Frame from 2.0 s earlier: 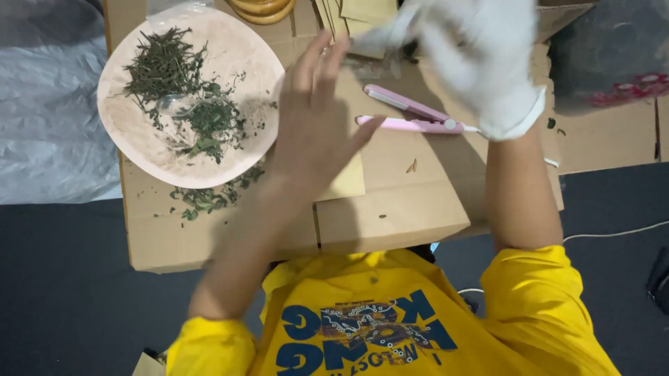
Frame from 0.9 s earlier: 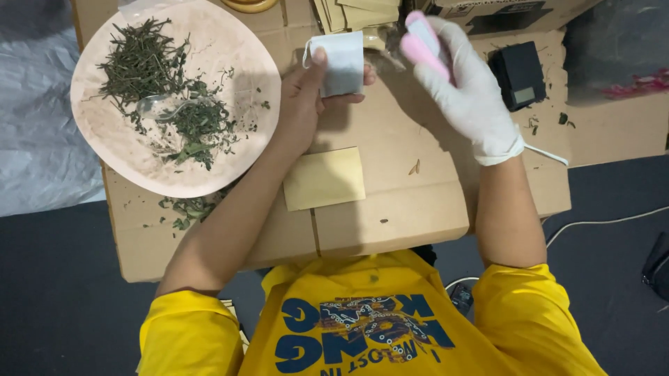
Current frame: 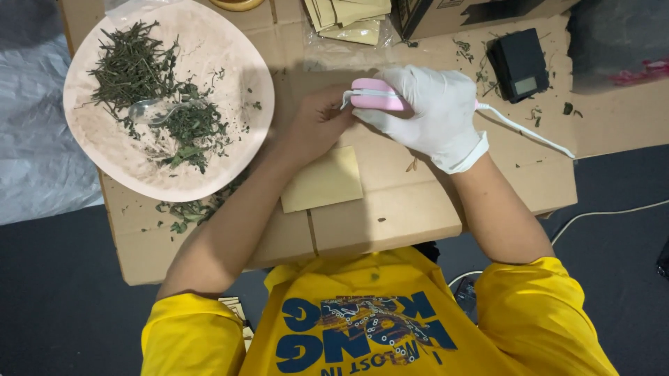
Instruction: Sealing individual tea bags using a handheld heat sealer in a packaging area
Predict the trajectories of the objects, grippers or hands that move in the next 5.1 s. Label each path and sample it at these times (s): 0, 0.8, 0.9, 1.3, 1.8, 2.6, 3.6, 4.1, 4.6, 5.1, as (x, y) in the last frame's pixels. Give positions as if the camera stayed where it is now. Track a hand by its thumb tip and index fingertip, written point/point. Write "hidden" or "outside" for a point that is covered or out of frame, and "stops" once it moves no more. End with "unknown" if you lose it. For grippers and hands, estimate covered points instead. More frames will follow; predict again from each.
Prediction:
pink handheld heat sealer: (383, 96) (379, 100) (378, 100) (379, 100) (379, 101) (378, 100) (376, 95) (379, 94) (374, 85) (374, 82)
white tea bag: (358, 102) (357, 104) (355, 105) (356, 104) (357, 104) (351, 104) (344, 100) (344, 101) hidden hidden
left hand: (359, 108)/(373, 97) (364, 113)/(377, 93) (363, 113)/(376, 94) (361, 113)/(374, 95) (361, 113)/(372, 98) (360, 113)/(372, 82) (369, 109)/(366, 76) (368, 106)/(364, 80) (363, 97)/(361, 65) (363, 96)/(361, 58)
right hand: (352, 105)/(377, 87) (349, 112)/(386, 88) (350, 111)/(384, 89) (348, 111)/(385, 86) (348, 118)/(385, 88) (357, 110)/(379, 85) (361, 108)/(376, 78) (365, 108)/(386, 74) (362, 93)/(391, 81) (361, 84)/(391, 80)

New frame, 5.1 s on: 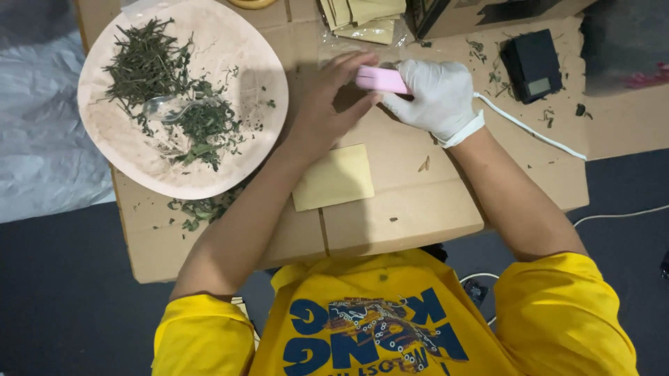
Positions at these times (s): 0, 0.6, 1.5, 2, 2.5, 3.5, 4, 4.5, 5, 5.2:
left hand: (377, 95)/(376, 57) (376, 101)/(381, 63) (368, 93)/(376, 87) stops
right hand: (373, 83)/(403, 80) (376, 81)/(405, 83) (383, 97)/(405, 92) (381, 95)/(403, 88) (385, 94)/(403, 91) (379, 95)/(403, 89) stops

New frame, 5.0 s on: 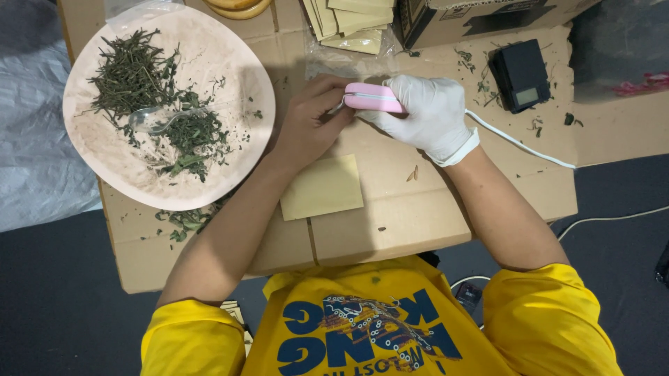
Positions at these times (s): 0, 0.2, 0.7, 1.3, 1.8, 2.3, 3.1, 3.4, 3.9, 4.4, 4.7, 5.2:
pink handheld heat sealer: (378, 98) (379, 99) (379, 99) (378, 99) (378, 99) (379, 98) (381, 98) (381, 99) (391, 101) (406, 91) (425, 67) (385, 97)
white tea bag: (348, 102) (348, 103) (348, 103) (348, 103) (348, 103) (348, 103) (347, 104) (356, 113) (359, 114) (355, 103) (343, 85) (358, 112)
left hand: (354, 103)/(363, 101) (354, 102)/(364, 100) (354, 102)/(365, 98) (355, 101)/(364, 94) (355, 101)/(364, 95) (354, 101)/(365, 95) (353, 104)/(362, 98) (353, 104)/(361, 98) (358, 108)/(362, 103) (348, 100)/(355, 93) (335, 81)/(342, 82) (354, 95)/(363, 95)
right hand: (366, 106)/(387, 99) (365, 107)/(388, 98) (365, 106)/(388, 99) (364, 105)/(387, 99) (365, 105)/(387, 98) (364, 105)/(387, 99) (358, 107)/(382, 97) (359, 104)/(377, 93) (360, 115)/(424, 107) (383, 108)/(425, 97) (393, 86)/(421, 56) (363, 106)/(382, 97)

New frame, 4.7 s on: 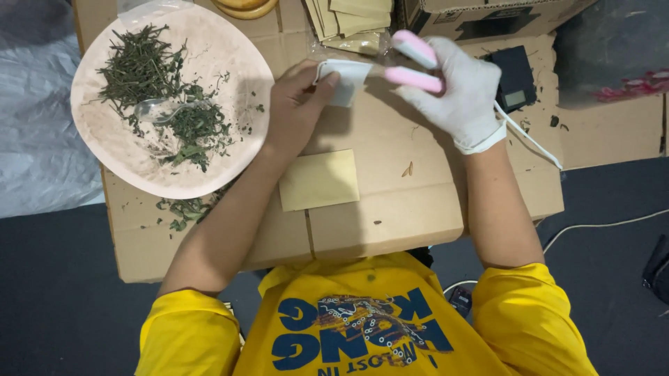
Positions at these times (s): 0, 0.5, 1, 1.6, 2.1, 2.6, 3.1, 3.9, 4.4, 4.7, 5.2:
pink handheld heat sealer: (420, 67) (383, 94) (381, 95) (377, 97) (382, 98) (380, 101) (388, 98) (386, 89) (380, 99) (383, 94) (384, 87)
white tea bag: (343, 81) (357, 107) (354, 106) (351, 109) (356, 111) (356, 114) (356, 114) (363, 110) (357, 109) (361, 114) (363, 112)
left hand: (336, 77)/(342, 78) (353, 91)/(362, 91) (354, 105)/(366, 98) (358, 105)/(368, 108) (361, 111)/(365, 115) (354, 114)/(358, 116) (355, 115)/(359, 118) (357, 114)/(359, 123) (356, 109)/(362, 107) (362, 112)/(364, 124) (360, 112)/(365, 120)
right hand: (390, 84)/(416, 58) (362, 102)/(380, 94) (365, 105)/(382, 98) (368, 107)/(384, 106) (375, 104)/(396, 112) (372, 106)/(392, 112) (374, 110)/(391, 96) (366, 95)/(372, 110) (373, 114)/(387, 106) (371, 103)/(385, 110) (379, 94)/(387, 109)

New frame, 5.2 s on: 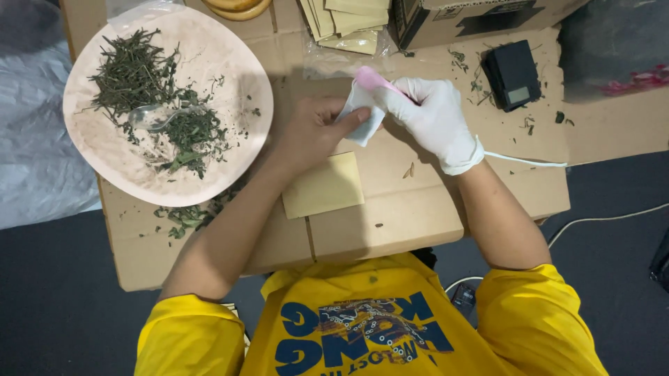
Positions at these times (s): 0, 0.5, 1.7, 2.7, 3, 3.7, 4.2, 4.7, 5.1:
pink handheld heat sealer: (383, 87) (382, 92) (380, 100) (376, 105) (372, 112) (373, 116) (372, 116) (375, 110) (376, 121)
left hand: (358, 112)/(363, 121) (359, 111)/(365, 109) (357, 104)/(370, 101) (365, 116)/(371, 82) (367, 121)/(370, 91) (371, 128)/(372, 99) (370, 126)/(371, 99) (374, 124)/(371, 100) (390, 129)/(384, 110)
right hand: (377, 94)/(386, 109) (378, 104)/(382, 107) (374, 111)/(385, 100) (371, 110)/(392, 111) (367, 117)/(386, 112) (361, 121)/(377, 110) (364, 121)/(379, 112) (378, 112)/(378, 99) (392, 105)/(396, 114)

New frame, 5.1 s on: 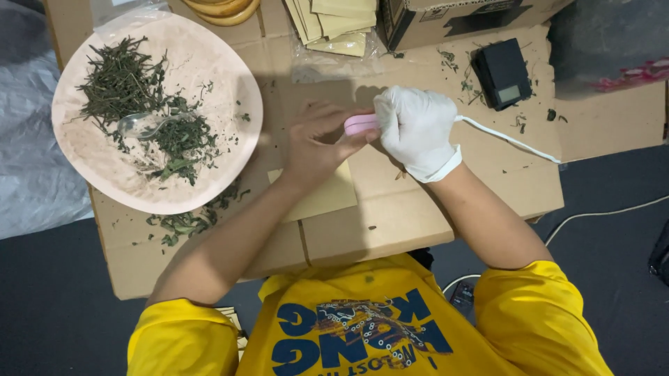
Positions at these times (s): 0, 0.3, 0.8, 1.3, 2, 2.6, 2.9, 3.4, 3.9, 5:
pink handheld heat sealer: (367, 124) (369, 128) (371, 132) (370, 132) (368, 133) (361, 124) (359, 128) (366, 117) (374, 110) (387, 100)
white tea bag: hidden hidden hidden hidden (348, 149) (344, 140) (342, 144) (349, 134) (358, 128) (369, 120)
left hand: (380, 132)/(374, 113) (383, 136)/(373, 115) (382, 139)/(373, 123) (382, 144)/(375, 126) (380, 144)/(371, 133) (378, 133)/(363, 129) (376, 136)/(363, 128) (378, 137)/(366, 119) (377, 136)/(368, 129) (374, 137)/(365, 129)
right hand: (383, 107)/(388, 116) (385, 103)/(395, 118) (389, 97)/(400, 123) (390, 94)/(399, 123) (385, 96)/(396, 125) (371, 109)/(376, 119) (372, 113)/(383, 124) (377, 98)/(390, 125) (394, 84)/(402, 121) (414, 72)/(406, 109)

